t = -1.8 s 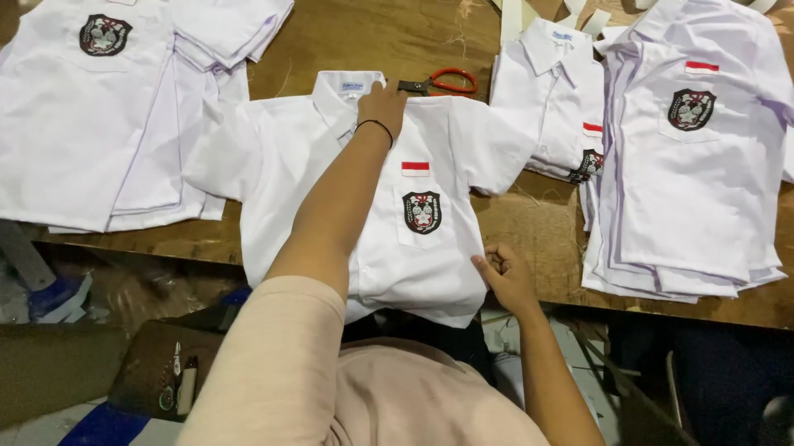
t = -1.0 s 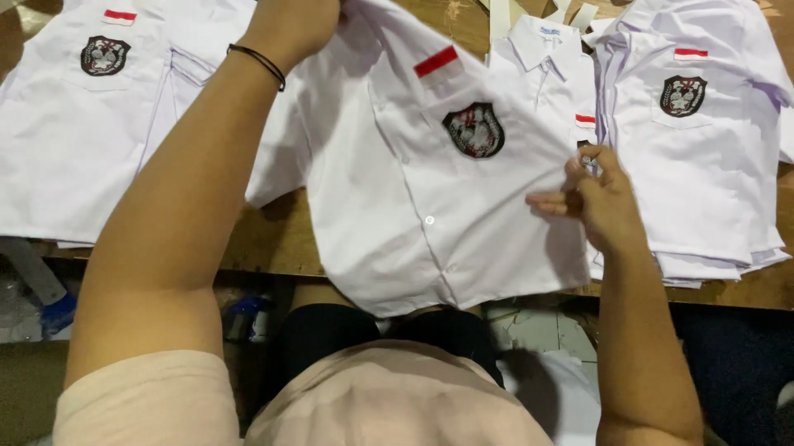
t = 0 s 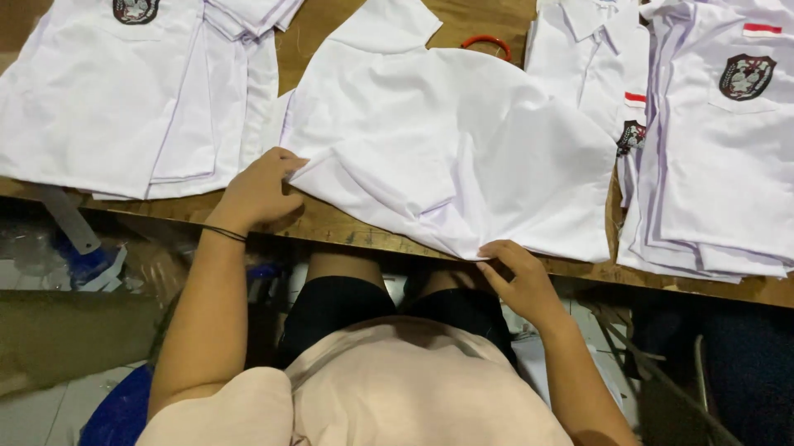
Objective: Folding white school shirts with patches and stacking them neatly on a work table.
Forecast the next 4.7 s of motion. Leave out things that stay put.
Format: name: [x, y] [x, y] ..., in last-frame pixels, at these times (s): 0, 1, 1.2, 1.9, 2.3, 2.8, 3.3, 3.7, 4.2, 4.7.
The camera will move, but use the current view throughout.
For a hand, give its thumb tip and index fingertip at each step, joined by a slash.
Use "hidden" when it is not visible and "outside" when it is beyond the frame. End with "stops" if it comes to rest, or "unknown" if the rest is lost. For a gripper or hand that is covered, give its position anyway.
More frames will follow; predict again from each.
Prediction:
white school shirt with patches: [447, 149] [431, 156] [412, 153] [413, 169] [422, 168] [425, 171] stops
left hand: [298, 197]/[307, 168] [279, 229]/[282, 231] [247, 226]/[250, 228] [280, 154]/[256, 130] [294, 150]/[277, 129] [294, 152]/[278, 132] [293, 153]/[279, 133] [284, 153]/[280, 136] [270, 152]/[281, 142] [265, 150]/[277, 142]
right hand: [481, 265]/[479, 256] [507, 266]/[500, 253] [532, 264]/[523, 256] [566, 175]/[563, 190] [576, 171]/[571, 188] [559, 186]/[565, 177] [587, 194]/[593, 193] [586, 198]/[590, 199] [592, 205]/[604, 240] [595, 202]/[608, 240]

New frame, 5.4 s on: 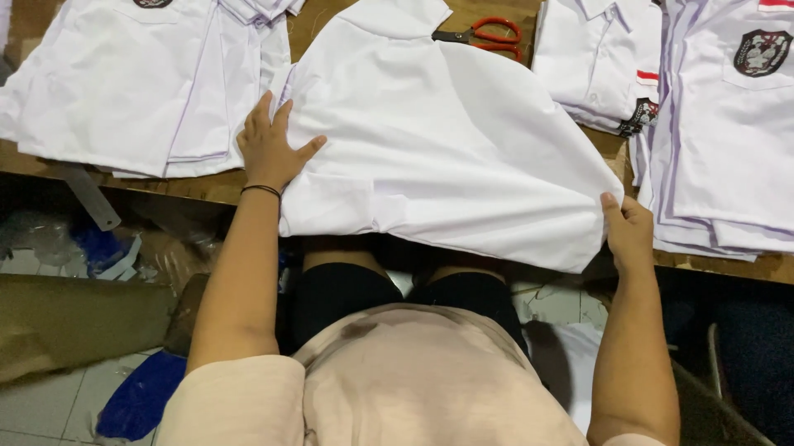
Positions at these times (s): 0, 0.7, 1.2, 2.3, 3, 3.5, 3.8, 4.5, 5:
left hand: [324, 137]/[289, 102] [301, 208]/[281, 174] [290, 200]/[283, 188] [270, 190]/[273, 187] [278, 171]/[281, 167] [289, 127]/[293, 119] [308, 147]/[283, 102] [300, 160]/[289, 152] [304, 161]/[286, 149]
right hand: [607, 195]/[603, 214] [588, 236]/[594, 233] [588, 243]/[608, 232] [611, 244]/[594, 232] [613, 233]/[602, 216] [605, 207]/[613, 221] [604, 202]/[601, 204] [602, 202]/[613, 217] [600, 204]/[611, 219]

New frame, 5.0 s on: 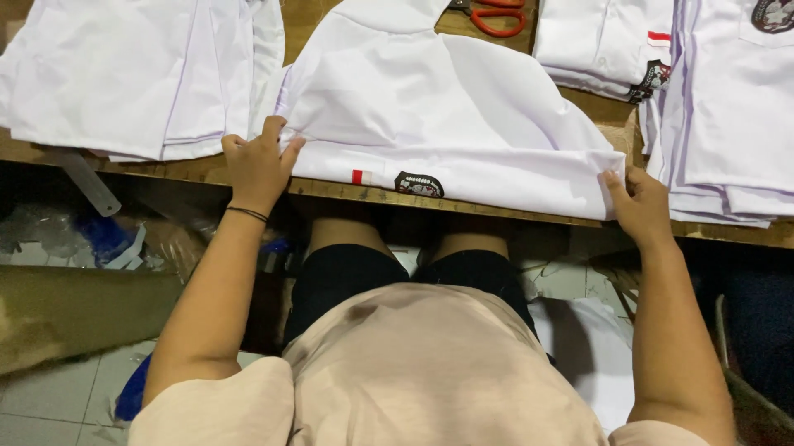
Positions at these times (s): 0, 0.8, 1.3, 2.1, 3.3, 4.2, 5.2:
left hand: [302, 140]/[282, 128] [439, 134]/[448, 102] [538, 61]/[525, 53] [521, 152]/[521, 130] [486, 105]/[485, 83] [446, 55]/[449, 44] [282, 164]/[276, 146]
right hand: [607, 175]/[618, 190] [597, 132]/[583, 139] [567, 134]/[561, 122] [628, 119]/[643, 114] [636, 100]/[650, 87] [640, 111]/[638, 115] [606, 189]/[615, 179]

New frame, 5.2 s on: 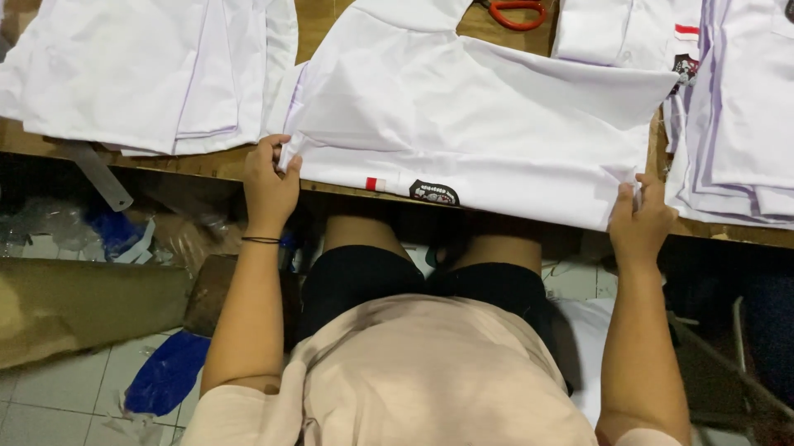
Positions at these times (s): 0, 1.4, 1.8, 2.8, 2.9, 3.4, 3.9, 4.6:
white school shirt with patches: [462, 124] [475, 121] [474, 120] [481, 120] [482, 122] [474, 126] stops
left hand: [295, 160]/[288, 142] [322, 126]/[318, 122] [427, 167]/[436, 155] [382, 161]/[358, 120] [393, 158]/[372, 115] [439, 169]/[439, 131] [377, 155]/[354, 111] [368, 130]/[337, 88]
right hand: [628, 189]/[638, 179] [645, 169]/[661, 150] [448, 183]/[450, 149] [628, 176]/[658, 151] [608, 171]/[634, 142] [469, 178]/[480, 142] [591, 163]/[620, 134] [562, 164]/[579, 138]

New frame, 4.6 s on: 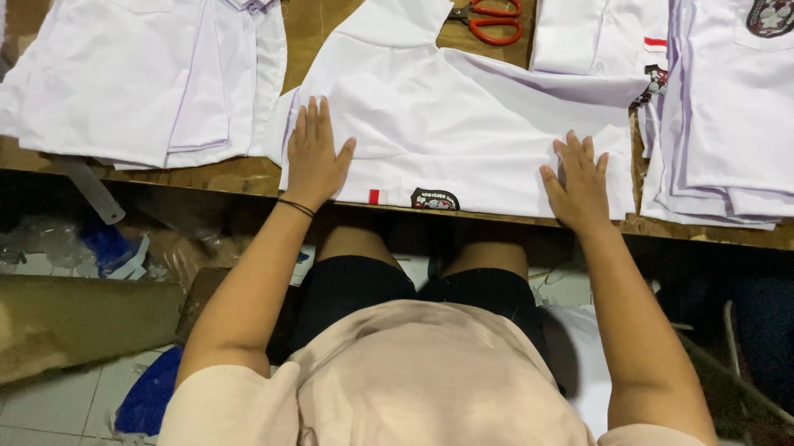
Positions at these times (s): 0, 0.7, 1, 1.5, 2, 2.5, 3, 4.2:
white school shirt with patches: [455, 130] [448, 136] [442, 136] [446, 137] [448, 138] [444, 131] [444, 129] [448, 106]
left hand: [354, 139]/[324, 100] [338, 150]/[339, 142] [351, 207]/[363, 164] [339, 145]/[345, 127] [332, 133]/[326, 130] [328, 126]/[315, 102] [352, 144]/[354, 116] [339, 95]/[348, 94]
right hand: [542, 167]/[557, 142] [409, 144]/[399, 101] [409, 161]/[417, 149] [423, 135]/[437, 131] [409, 102]/[414, 95] [399, 100]/[405, 75] [410, 100]/[409, 85] [407, 129]/[406, 121]

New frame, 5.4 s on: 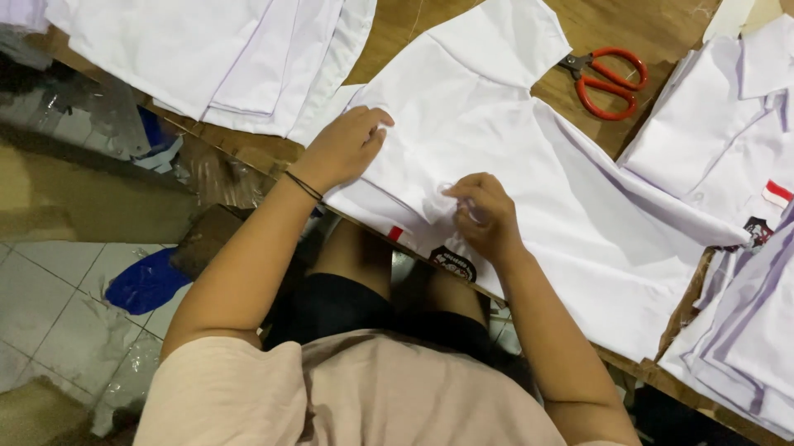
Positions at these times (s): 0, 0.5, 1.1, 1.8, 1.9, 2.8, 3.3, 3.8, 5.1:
white school shirt with patches: [509, 192] [504, 202] [496, 204] [513, 202] [515, 198] [521, 203] [515, 196] [522, 205] [504, 223]
left hand: [382, 128]/[390, 126] [388, 118]/[372, 130] [391, 122]/[403, 110] [399, 157]/[388, 121] [394, 152]/[379, 125] [386, 141]/[383, 122] [449, 208]/[445, 163] [445, 53]/[426, 24] [389, 150]/[363, 159]
right hand: [457, 207]/[449, 201] [461, 198]/[454, 197] [460, 209]/[455, 187] [577, 256]/[599, 236] [621, 272]/[648, 256] [658, 293]/[688, 295] [588, 271]/[603, 249] [707, 250]/[734, 226] [674, 298]/[666, 293]

